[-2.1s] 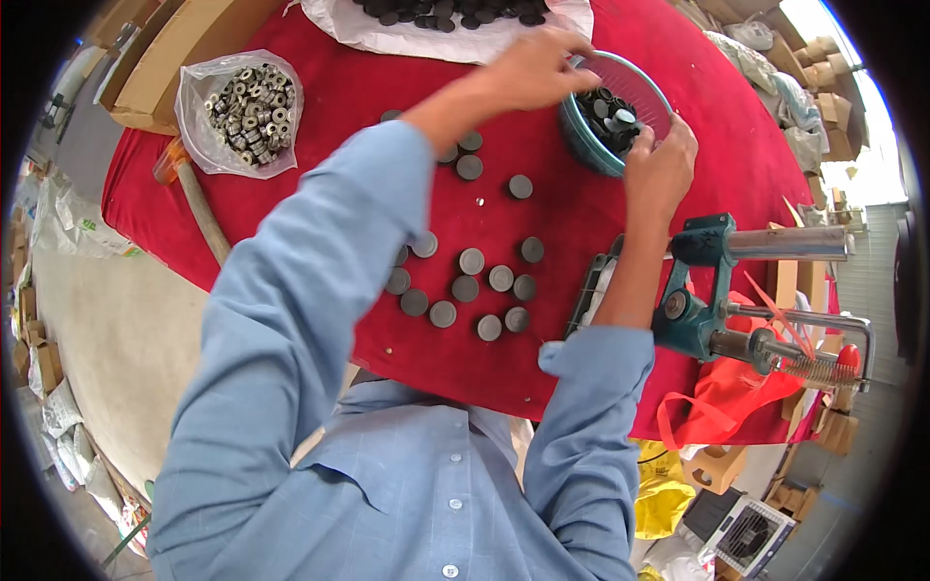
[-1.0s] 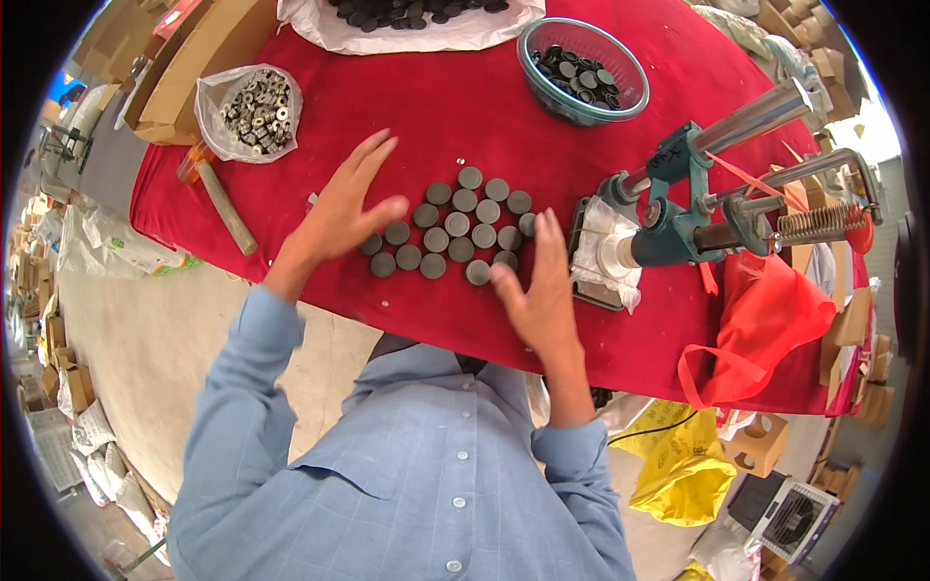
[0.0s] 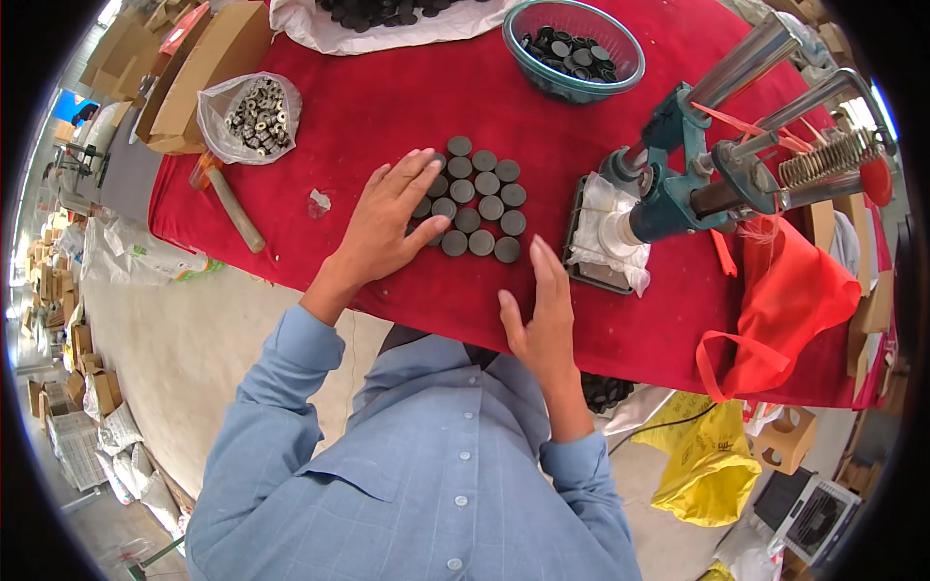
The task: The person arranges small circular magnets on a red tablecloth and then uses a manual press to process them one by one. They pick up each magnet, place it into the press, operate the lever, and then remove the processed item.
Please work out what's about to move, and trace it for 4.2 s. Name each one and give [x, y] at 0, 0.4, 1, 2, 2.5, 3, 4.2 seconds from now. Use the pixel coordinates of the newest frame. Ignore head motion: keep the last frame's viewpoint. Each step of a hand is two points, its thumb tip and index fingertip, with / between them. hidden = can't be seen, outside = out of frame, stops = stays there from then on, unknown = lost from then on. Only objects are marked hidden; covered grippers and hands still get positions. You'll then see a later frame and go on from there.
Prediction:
left hand: [440, 222]/[433, 162] [448, 208]/[443, 161] [455, 237]/[462, 194] [382, 240]/[374, 210] [383, 248]/[379, 214] [418, 255]/[416, 222] [423, 260]/[432, 228]
right hand: [506, 294]/[538, 242] [530, 308]/[552, 272] [533, 310]/[539, 281] [535, 236]/[517, 196] [544, 212]/[519, 178] [547, 252]/[526, 206] [548, 296]/[548, 268]

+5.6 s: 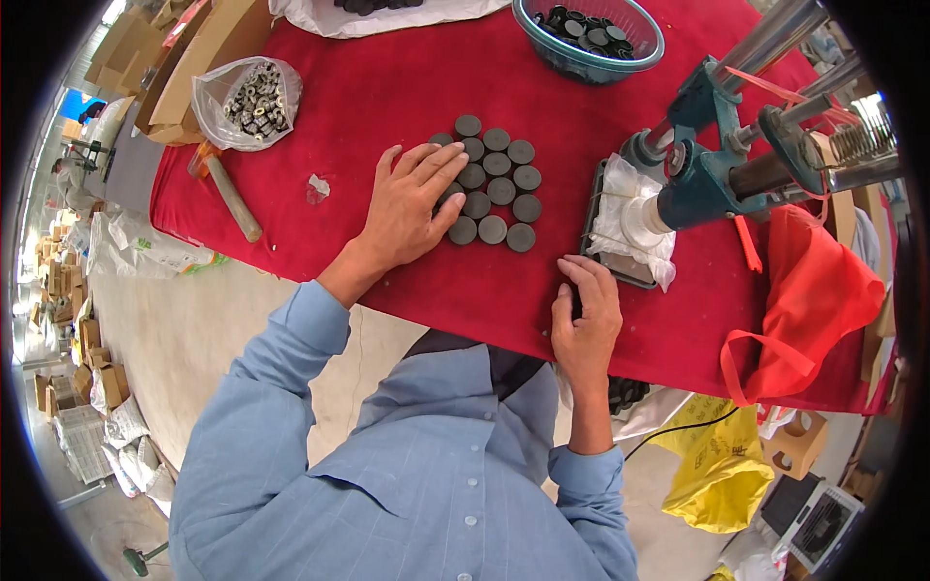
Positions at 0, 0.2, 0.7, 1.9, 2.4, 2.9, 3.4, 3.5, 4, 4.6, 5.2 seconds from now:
press lever with red knob: [863, 173] [863, 173] [863, 173] [863, 173] [863, 173] [863, 173] [863, 169] [863, 172] [754, 333] [842, 286] [793, 327]
dark round magnet: hidden hidden hidden hidden [418, 213] [614, 220] [623, 220] [627, 219] hidden hidden hidden
dark round magnet: [493, 229] [493, 229] [493, 229] [493, 229] [493, 229] [493, 229] [493, 229] [493, 229] [517, 218] [603, 221] hidden
dark round magnet: [520, 237] [520, 237] [520, 237] [520, 237] [520, 237] [520, 237] [520, 237] [520, 237] [520, 237] [520, 237] [541, 225]
dark round magnet: [520, 151] [520, 151] [520, 151] [523, 123] stops
dark round magnet: [496, 139] [496, 139] [496, 139] [502, 109] stops
dark round magnet: [466, 126] [466, 126] [466, 126] [468, 104] stops
dark round magnet: [440, 141] [440, 141] [440, 141] [440, 101] stops
left hand: [456, 198]/[462, 156] [442, 219]/[425, 152] [496, 214]/[495, 167] [469, 213]/[446, 124] [432, 229]/[426, 192] [619, 238]/[612, 170] [645, 232]/[638, 171] [646, 232]/[640, 172] [531, 228]/[533, 207] [599, 235]/[588, 182] [607, 218]/[606, 180]
right hand: [567, 289]/[566, 262] [562, 287]/[565, 258] [539, 252]/[542, 223] [482, 202]/[525, 134] [562, 310]/[579, 269] [602, 305]/[610, 278] unknown

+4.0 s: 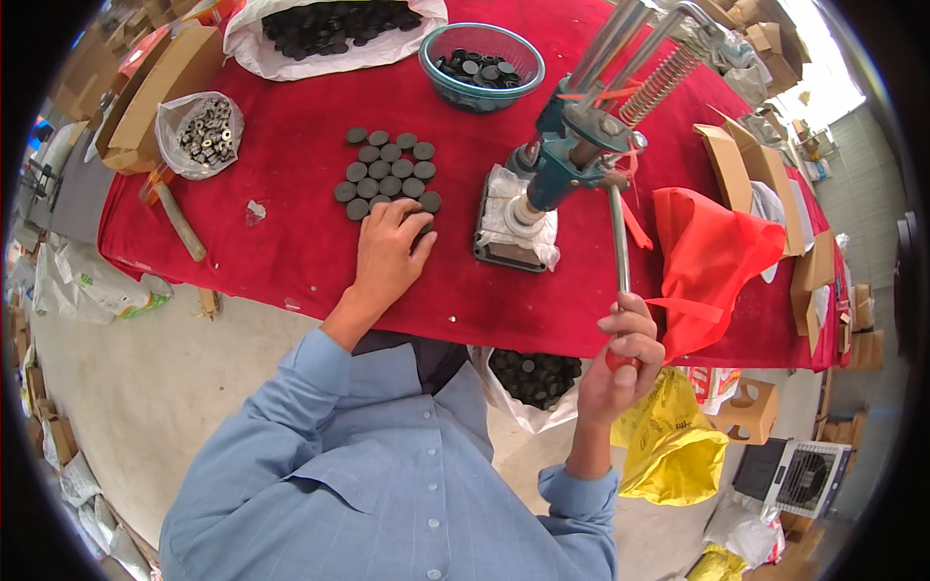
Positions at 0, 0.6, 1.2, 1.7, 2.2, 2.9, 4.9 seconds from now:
press lever with red knob: [622, 269] [672, 196] [645, 246] [648, 239] [667, 199] [647, 232] [666, 202]
dark round magnet: [420, 225] [494, 221] hidden hidden hidden hidden hidden
dark round magnet: [430, 202] [430, 202] [442, 210] [453, 218] [511, 215] hidden hidden
dark round magnet: [399, 209] [399, 209] [399, 209] [399, 209] [399, 209] [432, 238] hidden
dark round magnet: [380, 209] [380, 209] [380, 209] [380, 209] [380, 209] [380, 209] [520, 224]
left hand: [434, 236]/[434, 217] [492, 234]/[478, 191] [497, 220]/[492, 187] [454, 232]/[459, 206] [525, 225]/[520, 186] [441, 249]/[432, 207] [515, 232]/[504, 182]
right hand: [635, 364]/[625, 340] [760, 199]/[713, 190] [687, 333]/[653, 301] [695, 322]/[658, 287] [757, 216]/[701, 203] [706, 309]/[662, 277] [749, 221]/[689, 220]

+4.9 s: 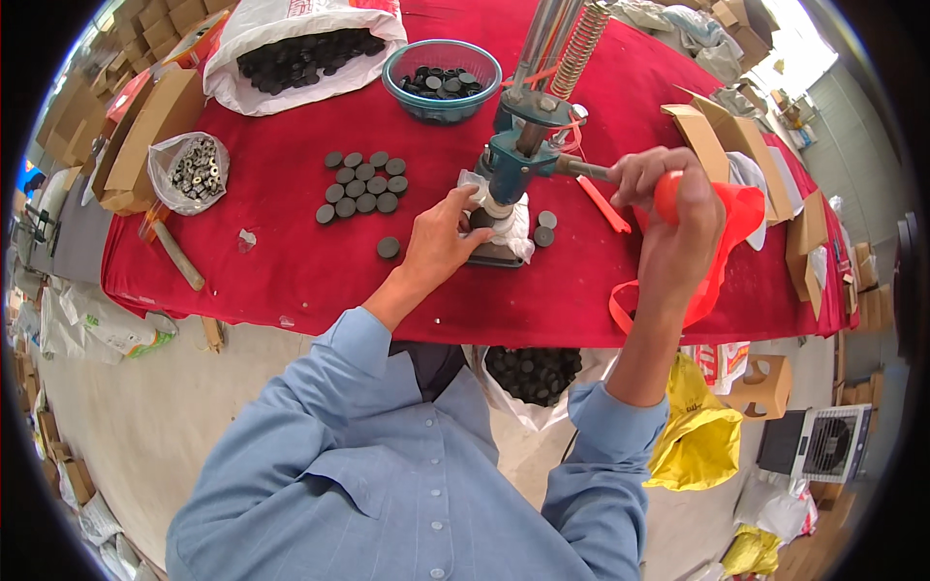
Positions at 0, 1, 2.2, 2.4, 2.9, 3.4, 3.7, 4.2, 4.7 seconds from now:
press lever with red knob: [610, 174] [583, 238] [587, 234] [584, 234] [584, 235] [612, 174] [595, 220] [595, 213] [612, 168]
dark round magnet: [325, 214] [325, 214] [347, 206] [331, 214] [422, 215] [487, 212] hidden hidden hidden
dark round magnet: [346, 208] [346, 208] [346, 208] [346, 208] [346, 208] [346, 208] [346, 208] [358, 222] [480, 214]
left hand: [489, 233]/[473, 186] [405, 265]/[401, 234] [357, 208]/[349, 192] [336, 224]/[330, 205] [429, 226]/[415, 191] [500, 226]/[489, 185] [479, 222]/[465, 188] [371, 231]/[361, 209] [495, 225]/[481, 181]
right hand: [692, 175]/[638, 189] [609, 335]/[578, 306] [615, 331]/[587, 307] [611, 338]/[582, 307] [615, 335]/[584, 308] [705, 186]/[645, 200] [638, 309]/[601, 285] [649, 294]/[609, 273] [707, 149]/[653, 172]

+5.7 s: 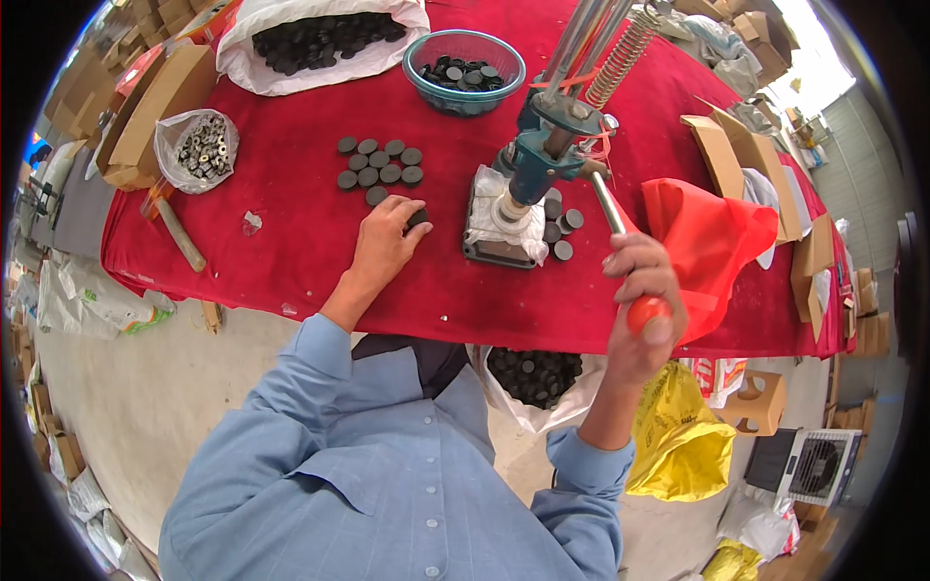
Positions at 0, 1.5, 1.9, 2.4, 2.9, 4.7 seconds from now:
press lever with red knob: [616, 227] [638, 181] [644, 171] [606, 252] [637, 205] [630, 218]
dark round magnet: [376, 196] [492, 213] [506, 212] hidden hidden hidden
dark round magnet: [347, 179] [347, 179] [347, 179] [350, 178] [421, 195] hidden
dark round magnet: [368, 176] [368, 176] [368, 176] [368, 176] hidden [460, 207]
left hand: [430, 227]/[423, 198] [495, 227]/[485, 183] [522, 223]/[511, 175] [368, 189]/[359, 181] [430, 205]/[420, 185] [460, 220]/[455, 191]
right hand: [664, 317]/[624, 292] [733, 183]/[676, 198] [736, 152]/[684, 177] [619, 359]/[587, 321] [701, 267]/[643, 248] [679, 299]/[630, 272]

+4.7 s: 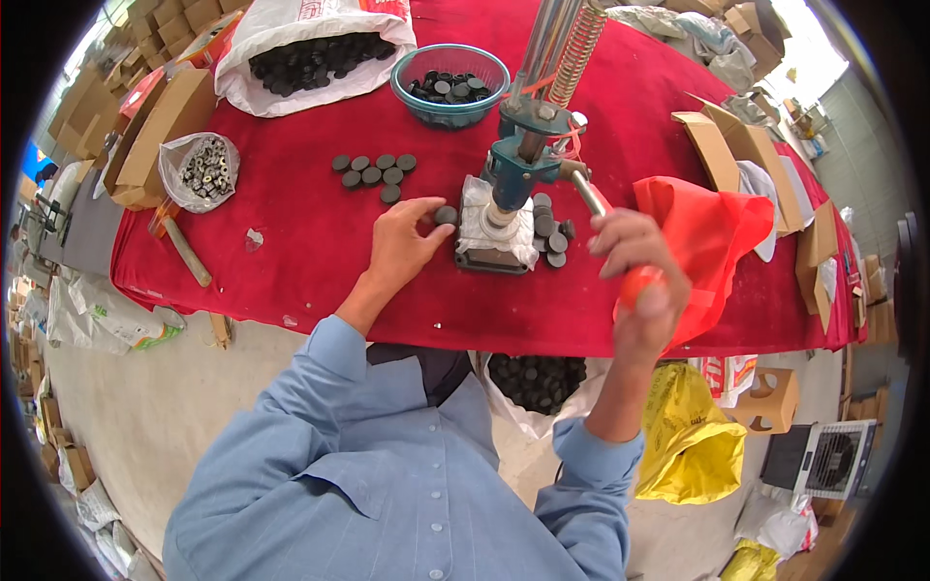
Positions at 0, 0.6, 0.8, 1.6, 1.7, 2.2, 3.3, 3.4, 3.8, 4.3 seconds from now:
press lever with red knob: [599, 212] [593, 234] [585, 241] [607, 164] [608, 175] [581, 237] [592, 228] [584, 245] [588, 231] [604, 177]
dark round magnet: [391, 193] [389, 194] [389, 195] [484, 216] hidden hidden hidden hidden hidden hidden
dark round magnet: [392, 176] [392, 176] [392, 176] [392, 176] [392, 176] [392, 176] [392, 176] [392, 176] [388, 204] [475, 210]
left hand: [449, 230]/[443, 202] [445, 210]/[435, 186] [392, 207]/[390, 189] [504, 232]/[493, 188] [503, 231]/[491, 189] [414, 176]/[413, 153] [495, 230]/[480, 174] [456, 212]/[447, 176] [408, 218]/[404, 188] [505, 230]/[495, 179]
right hand: [651, 289]/[607, 268] [624, 335]/[588, 300] [606, 350]/[575, 314] [701, 137]/[647, 163] [703, 176]/[646, 190] [604, 345]/[577, 315] [633, 324]/[596, 297] [608, 347]/[580, 317] [626, 328]/[591, 299] [700, 185]/[637, 204]

